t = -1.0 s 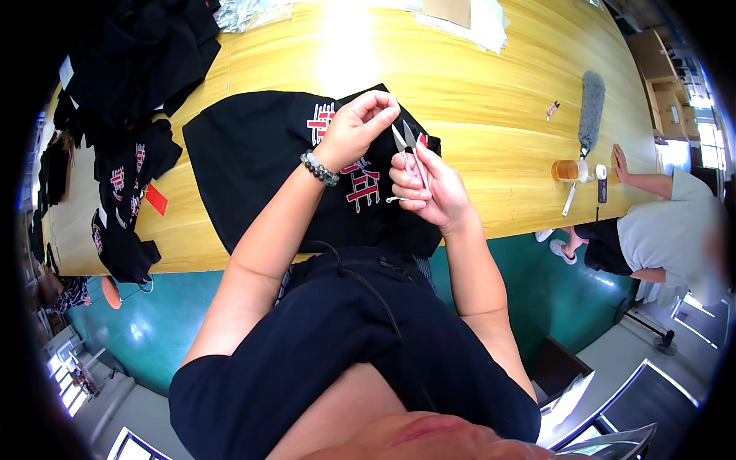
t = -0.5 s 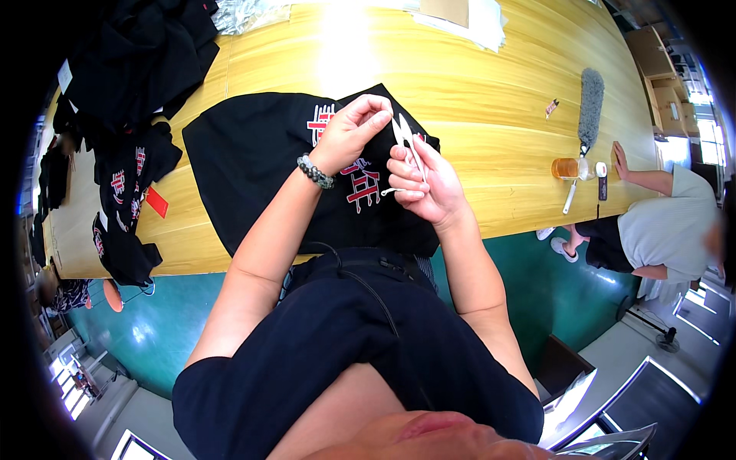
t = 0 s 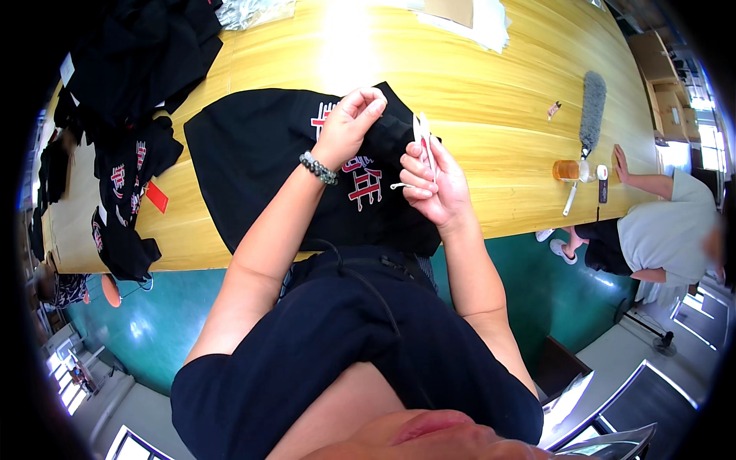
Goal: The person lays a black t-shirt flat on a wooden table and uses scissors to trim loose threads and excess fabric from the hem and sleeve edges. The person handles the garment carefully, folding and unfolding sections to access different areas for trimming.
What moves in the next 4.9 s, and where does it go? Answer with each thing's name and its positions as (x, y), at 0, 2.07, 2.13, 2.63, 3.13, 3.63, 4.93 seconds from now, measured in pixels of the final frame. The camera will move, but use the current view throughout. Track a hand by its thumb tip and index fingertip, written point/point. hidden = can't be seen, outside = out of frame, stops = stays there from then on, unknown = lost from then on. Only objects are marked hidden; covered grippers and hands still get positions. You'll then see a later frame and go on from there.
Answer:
black t-shirt with red lettering: (287, 164) (295, 168) (295, 166) (317, 165) (327, 161) (336, 153) (322, 136)
pink-handled thread snips: (424, 144) (444, 123) (440, 122) (434, 125) (449, 144) (469, 132) (463, 119)
left hand: (382, 104)/(386, 104) (400, 111)/(400, 107) (400, 110)/(400, 106) (352, 88)/(352, 85) (404, 85)/(388, 66) (422, 80)/(420, 74) (438, 119)/(441, 119)
right hand: (431, 136)/(424, 153) (418, 127)/(417, 129) (418, 129)/(417, 128) (412, 131)/(416, 119) (443, 143)/(436, 144) (468, 136)/(459, 136) (466, 128)/(461, 130)

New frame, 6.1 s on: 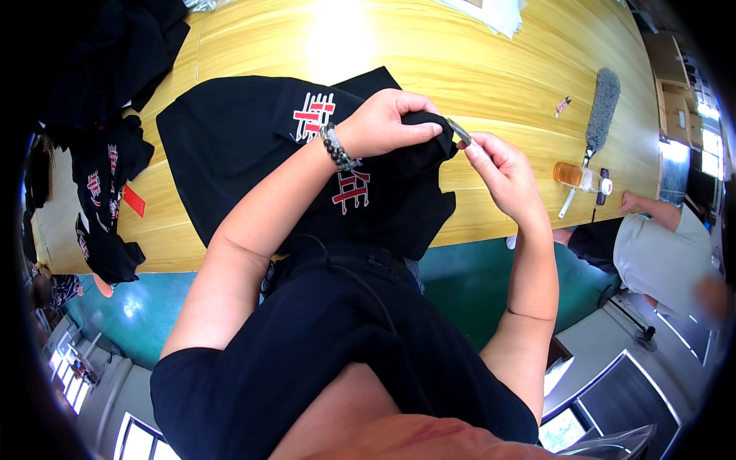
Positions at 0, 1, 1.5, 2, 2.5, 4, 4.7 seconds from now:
pink-handled thread snips: (465, 137) (465, 139) (474, 134) (461, 162) stops
left hand: (433, 131)/(436, 129) (433, 134)/(435, 133) (430, 137)/(433, 133) (429, 137)/(429, 131) (431, 141)/(428, 137) stops
right hand: (468, 150)/(460, 149) (469, 151)/(462, 150) (453, 141)/(450, 139) (459, 158)/(449, 158) (455, 159)/(447, 162) stops

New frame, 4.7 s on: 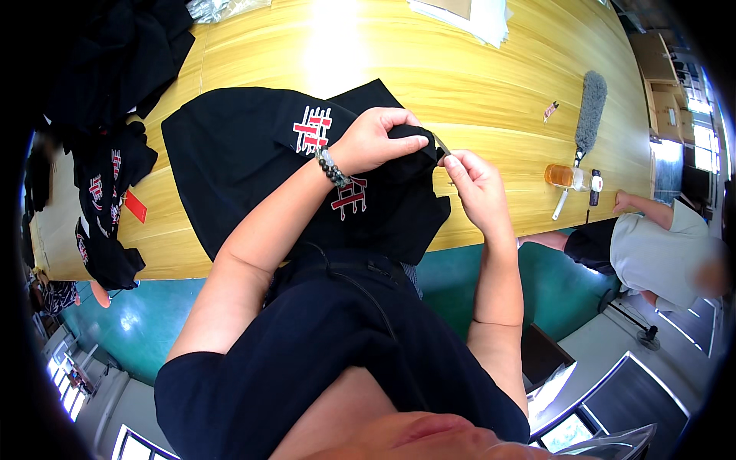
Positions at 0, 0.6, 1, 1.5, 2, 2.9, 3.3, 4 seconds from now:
black t-shirt with red lettering: (296, 161) (293, 161) (292, 160) (294, 160) (302, 175) (284, 191) (289, 208) (299, 211)
pink-handled thread snips: (446, 151) (447, 154) (438, 157) (444, 155) (445, 218) (481, 171) stops
left hand: (424, 143)/(420, 142) (419, 146)/(420, 148) (418, 149)/(420, 155) (421, 158)/(425, 149) (343, 216)/(350, 206) (332, 158)/(338, 148) (336, 207)/(341, 195) (387, 163)/(391, 170)
right hand: (446, 161)/(441, 166) (451, 163)/(440, 169) (442, 166)/(433, 174) (432, 163)/(427, 153) (433, 221)/(436, 218) (407, 128)/(410, 117) (387, 140)/(386, 132) (429, 172)/(425, 155)

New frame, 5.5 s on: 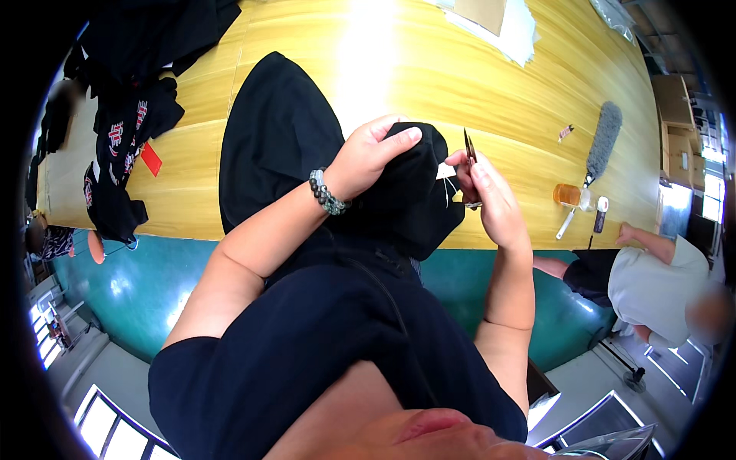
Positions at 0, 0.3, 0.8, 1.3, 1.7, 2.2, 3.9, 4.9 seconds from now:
pink-handled thread snips: (470, 156) (449, 178) (446, 183) (458, 178) (448, 181) (458, 171) (454, 176) (481, 148)
left hand: (414, 136)/(421, 141) (412, 142)/(416, 152) (415, 147)/(413, 160) (416, 147)/(427, 151) (418, 146)/(423, 157) (416, 147)/(423, 158) (422, 155)/(426, 166) (418, 153)/(430, 164)
right hand: (471, 169)/(453, 165) (442, 194)/(451, 201) (438, 199)/(445, 201) (453, 195)/(459, 192) (443, 194)/(448, 191) (451, 185)/(454, 183) (454, 191)/(460, 184) (471, 168)/(464, 163)

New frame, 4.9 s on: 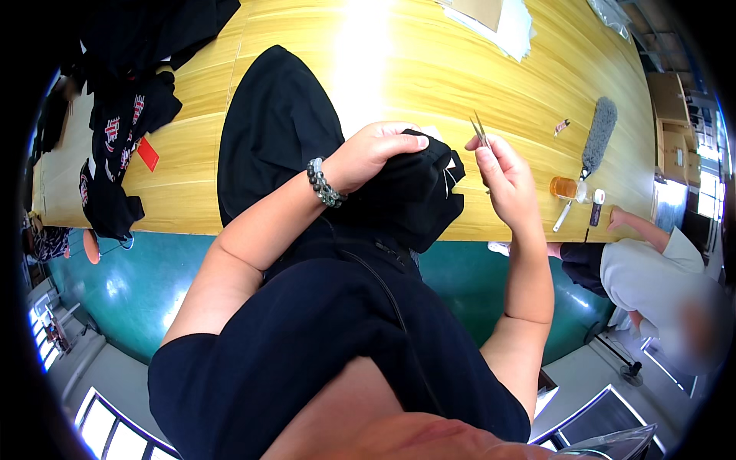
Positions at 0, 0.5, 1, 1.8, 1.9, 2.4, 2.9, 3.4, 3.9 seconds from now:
black t-shirt with red lettering: (314, 155) (342, 156) (338, 167) (342, 167) (342, 170) (328, 126) (329, 130) (314, 134) (308, 134)
pink-handled thread snips: (482, 136) (491, 134) (497, 164) (474, 222) (480, 212) (495, 161) (463, 147) (462, 140) (469, 137)
left hand: (421, 140)/(433, 151) (349, 64)/(348, 58) (224, 111)/(232, 103) (331, 165)/(336, 125) (331, 159)/(336, 143) (373, 171)/(377, 151) (365, 179)/(364, 174) (428, 163)/(448, 115) (418, 143)/(429, 148)
right hand: (473, 155)/(465, 150) (482, 139)/(474, 140) (481, 159)/(481, 163) (460, 220)/(462, 226) (467, 209)/(469, 215) (480, 155)/(482, 151) (452, 150)/(456, 142) (446, 149)/(438, 150) (450, 141)/(442, 146)

